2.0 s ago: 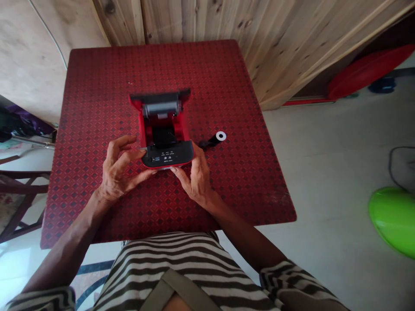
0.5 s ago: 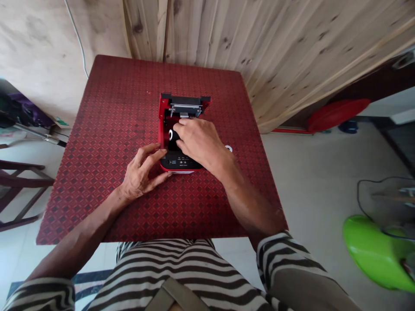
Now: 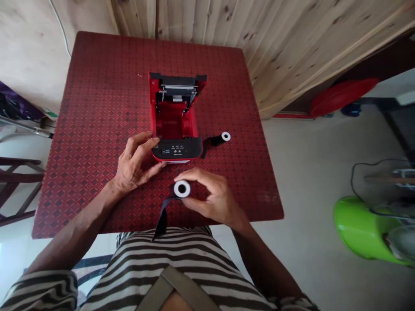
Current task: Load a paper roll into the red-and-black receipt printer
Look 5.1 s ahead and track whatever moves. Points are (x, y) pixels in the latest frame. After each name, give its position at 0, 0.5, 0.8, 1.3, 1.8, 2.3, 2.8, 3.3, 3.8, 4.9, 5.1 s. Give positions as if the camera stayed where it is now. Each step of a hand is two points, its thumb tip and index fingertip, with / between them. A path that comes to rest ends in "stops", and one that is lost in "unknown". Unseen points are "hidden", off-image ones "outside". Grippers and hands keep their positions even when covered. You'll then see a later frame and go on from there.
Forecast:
black paper roll with white ends: (222, 138) (222, 138) (222, 138) (214, 133) (170, 126) (172, 126) stops
left hand: (164, 164)/(158, 140) (164, 163)/(158, 139) (164, 165)/(157, 140) (164, 164)/(158, 140) (165, 164)/(159, 140) (164, 165)/(159, 140) (164, 109)/(155, 67) (164, 144)/(172, 124) (169, 170)/(171, 128) (163, 162)/(159, 141) (163, 162)/(157, 142)
right hand: (181, 195)/(179, 184) (188, 190)/(189, 178) (215, 145)/(223, 129) (207, 147)/(201, 124) (180, 122)/(167, 127) (186, 127)/(161, 121) (181, 142)/(176, 150) (185, 146)/(176, 147) (185, 147)/(177, 145) (199, 141)/(190, 143) (200, 141)/(190, 144)

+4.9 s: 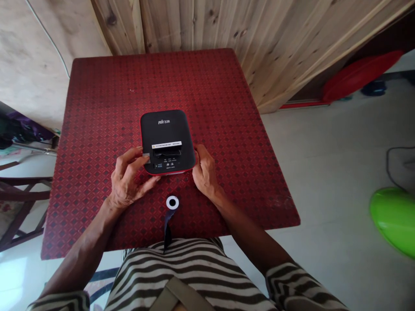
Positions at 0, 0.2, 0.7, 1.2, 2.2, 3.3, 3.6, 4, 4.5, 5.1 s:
black paper roll with white ends: (172, 204) (172, 204) (172, 204) (172, 204) (172, 204) (172, 204) (172, 204) (183, 163) (163, 139) (164, 146)
black paper roll with white ends: (165, 141) (165, 141) (165, 141) (161, 140) (160, 134) (213, 138) stops
right hand: (194, 151)/(185, 153) (194, 151)/(185, 154) (192, 151)/(184, 153) (167, 137)/(162, 139) (164, 131)/(154, 129) (223, 153)/(226, 145) (178, 204)/(167, 193) (182, 171)/(172, 157) (172, 135)/(164, 138) (180, 153)/(158, 146)

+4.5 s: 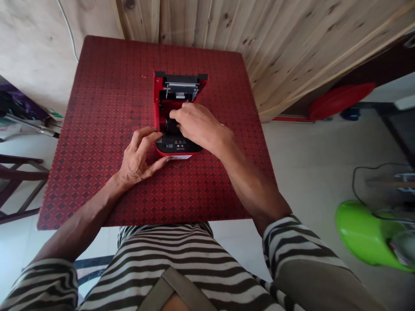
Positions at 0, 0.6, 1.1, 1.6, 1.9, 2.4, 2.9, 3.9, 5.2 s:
black paper roll with white ends: (172, 124) (176, 128) (177, 123) (177, 123) (177, 123) (177, 123) (177, 123) (177, 123) (193, 169)
left hand: (169, 159)/(162, 134) (166, 158)/(158, 130) (176, 78)/(174, 65) (171, 146)/(178, 124) (172, 161)/(180, 123) (175, 164)/(168, 121) (164, 158)/(161, 134) (165, 159)/(161, 137) (167, 159)/(164, 133)
right hand: (183, 121)/(173, 124) (192, 136)/(171, 127) (188, 135)/(183, 143) (189, 140)/(183, 145) (191, 142)/(185, 141) (197, 158)/(204, 143) (188, 159)/(193, 147) (193, 159)/(197, 145) (193, 176)/(186, 162)

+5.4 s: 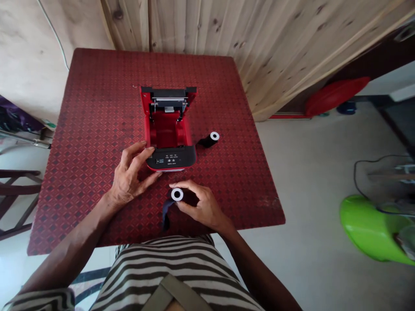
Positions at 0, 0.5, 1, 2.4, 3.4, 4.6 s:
black paper roll with white ends: (212, 138) (212, 138) (277, 152) (165, 140) hidden hidden
left hand: (159, 172)/(153, 149) (159, 172)/(152, 148) (159, 173)/(154, 148) (149, 171)/(142, 139) (164, 180)/(168, 137) (157, 171)/(151, 151)
right hand: (176, 200)/(169, 188) (214, 149)/(221, 132) (281, 147)/(258, 144) (166, 157)/(160, 150) (179, 155)/(171, 154) (193, 148)/(186, 154)

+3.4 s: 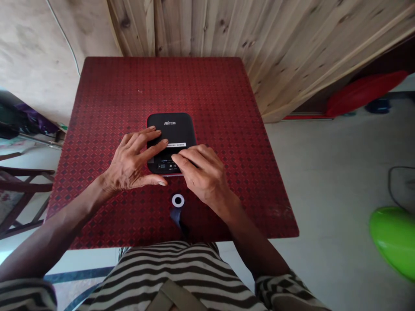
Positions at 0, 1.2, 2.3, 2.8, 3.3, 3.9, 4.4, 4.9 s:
black paper roll with white ends: hidden hidden (169, 142) (166, 141) (167, 138) (216, 137) stops
left hand: (165, 185)/(170, 143) (159, 175)/(153, 156) (164, 176)/(152, 159) (162, 175)/(152, 153) stops
right hand: (180, 161)/(172, 160) (196, 153)/(190, 158) (196, 153)/(188, 158) (170, 141)/(164, 142) (170, 140)/(164, 138) (212, 140)/(217, 134) (205, 188)/(204, 182) (184, 199)/(172, 188)

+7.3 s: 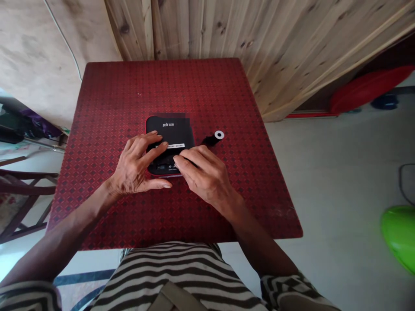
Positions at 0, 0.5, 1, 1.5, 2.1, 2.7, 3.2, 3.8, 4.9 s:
black paper roll with white ends: (165, 151) (165, 151) (165, 151) (165, 151) (165, 151) (165, 151) (163, 146) (163, 142) (183, 196)
left hand: (170, 189)/(169, 147) (165, 181)/(157, 148) (159, 177)/(151, 156) (157, 176)/(149, 156) (156, 177)/(149, 158) (158, 177)/(150, 159) (156, 177)/(150, 158) (157, 178)/(154, 160) (158, 176)/(151, 155)
right hand: (182, 165)/(171, 164) (195, 166)/(195, 150) (175, 176)/(186, 155) (175, 177)/(185, 160) (174, 177)/(185, 158) (174, 177)/(184, 160) (173, 141)/(165, 144) (171, 144)/(164, 141) (195, 202)/(195, 178)

